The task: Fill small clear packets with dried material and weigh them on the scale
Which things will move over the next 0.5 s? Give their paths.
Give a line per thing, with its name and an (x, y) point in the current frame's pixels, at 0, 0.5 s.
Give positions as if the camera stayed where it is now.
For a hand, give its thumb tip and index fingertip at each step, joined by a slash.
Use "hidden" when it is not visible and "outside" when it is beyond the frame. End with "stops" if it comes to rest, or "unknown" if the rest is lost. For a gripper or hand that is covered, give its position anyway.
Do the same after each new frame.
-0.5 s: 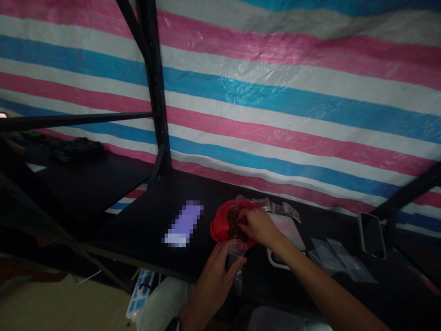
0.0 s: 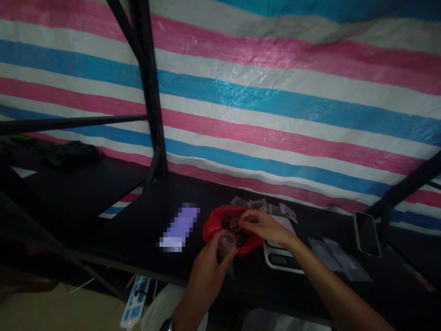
small clear plastic packet: (227, 251) (235, 235)
left hand: (232, 247)/(228, 233) (237, 239)/(230, 223)
right hand: (238, 222)/(239, 225) (241, 233)/(238, 227)

